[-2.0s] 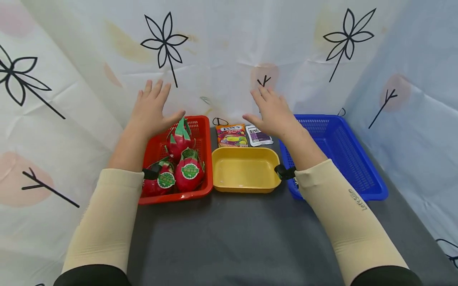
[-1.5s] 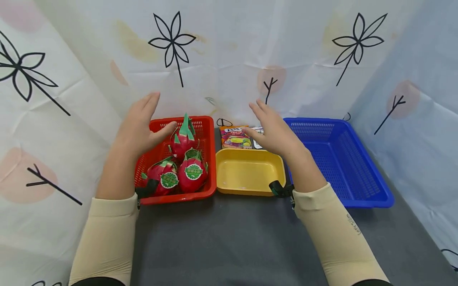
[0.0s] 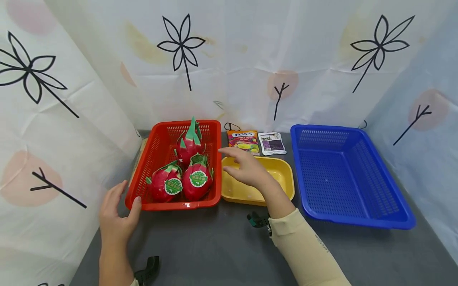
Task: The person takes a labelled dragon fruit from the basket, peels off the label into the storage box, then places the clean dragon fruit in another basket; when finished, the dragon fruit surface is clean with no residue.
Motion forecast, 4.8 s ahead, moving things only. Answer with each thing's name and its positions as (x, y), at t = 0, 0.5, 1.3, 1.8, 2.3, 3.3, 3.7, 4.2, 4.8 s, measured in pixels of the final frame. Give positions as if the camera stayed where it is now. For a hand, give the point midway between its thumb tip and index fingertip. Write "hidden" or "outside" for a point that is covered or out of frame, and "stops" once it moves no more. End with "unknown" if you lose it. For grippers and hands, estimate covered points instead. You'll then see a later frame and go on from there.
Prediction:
red dragon fruit: (198, 180) (198, 180) (196, 180) (194, 181) (194, 182) (207, 161) (227, 169) (241, 200) (242, 232)
round green and white label: (198, 179) (198, 179) (198, 179) (193, 180) (192, 184) (207, 161) (226, 170) (242, 202) (241, 233)
right hand: (219, 160) (205, 166) (198, 171) (197, 172) (197, 176) (220, 154) (241, 165) (258, 199) (253, 232)

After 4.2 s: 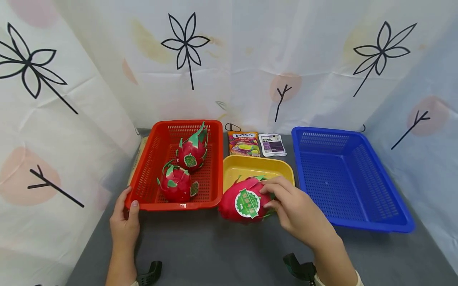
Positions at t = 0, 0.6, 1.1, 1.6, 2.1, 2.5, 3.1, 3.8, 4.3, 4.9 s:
red dragon fruit: (245, 201) (245, 233) (244, 229) (244, 228) (244, 227) (245, 227) (246, 227) (245, 228) stops
round green and white label: (247, 203) (245, 235) (242, 226) stops
left hand: (131, 195) (130, 196) (130, 196) (126, 199) (154, 206) (198, 219) (235, 230) (238, 229) stops
right hand: (263, 200) (256, 233) (255, 230) (256, 228) (255, 228) (255, 227) (255, 227) (254, 227) (241, 219) (238, 218)

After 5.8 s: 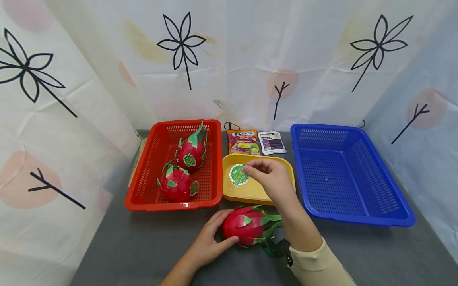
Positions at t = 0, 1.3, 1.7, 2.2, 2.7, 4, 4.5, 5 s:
right hand: (244, 168) (236, 180) (237, 185) (238, 187) (242, 171) (323, 167) (361, 172) (404, 188)

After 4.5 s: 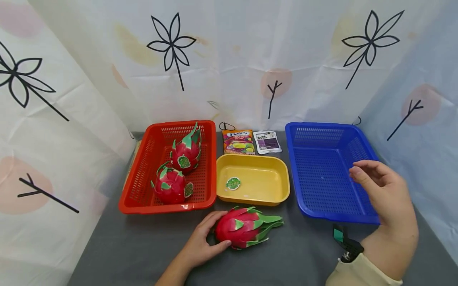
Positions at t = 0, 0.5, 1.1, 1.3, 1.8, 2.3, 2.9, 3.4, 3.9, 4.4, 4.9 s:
red dragon fruit: (241, 228) (242, 231) (244, 230) (246, 231) (262, 181) (304, 160) (327, 184) (324, 196) (324, 195) (318, 195) (318, 195)
blue plastic basket: (340, 171) (340, 171) (340, 172) (337, 172) (331, 169) stops
left hand: (229, 228) (234, 232) (236, 230) (233, 228) (246, 184) (294, 155) (326, 174) (325, 191) (327, 187) (313, 170) (273, 167)
right hand: (354, 170) (398, 185) (389, 186) (387, 185) (379, 182) stops

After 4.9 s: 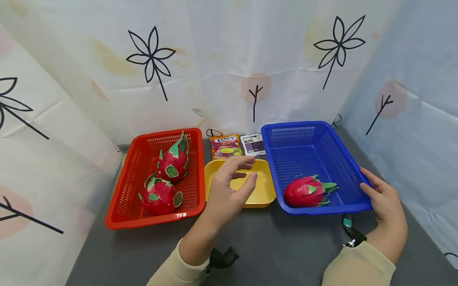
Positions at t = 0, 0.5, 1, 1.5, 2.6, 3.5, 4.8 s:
left hand: (256, 168) (193, 173) (136, 187) (104, 202) (108, 206) stops
right hand: (360, 174) (360, 174) (360, 175) (360, 174) (366, 170) (297, 158) (193, 184)

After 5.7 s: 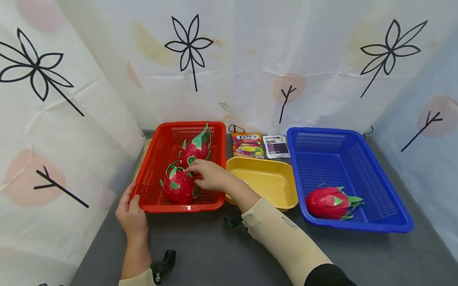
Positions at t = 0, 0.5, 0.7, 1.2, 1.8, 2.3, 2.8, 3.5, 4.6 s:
red dragon fruit: (180, 186) (180, 187) (179, 187) (180, 187) (178, 185) (179, 181) (178, 173) (224, 179) (256, 242)
right hand: (187, 180) (186, 181) (185, 183) (183, 184) (182, 186) (184, 182) (186, 172) (236, 178) (265, 236)

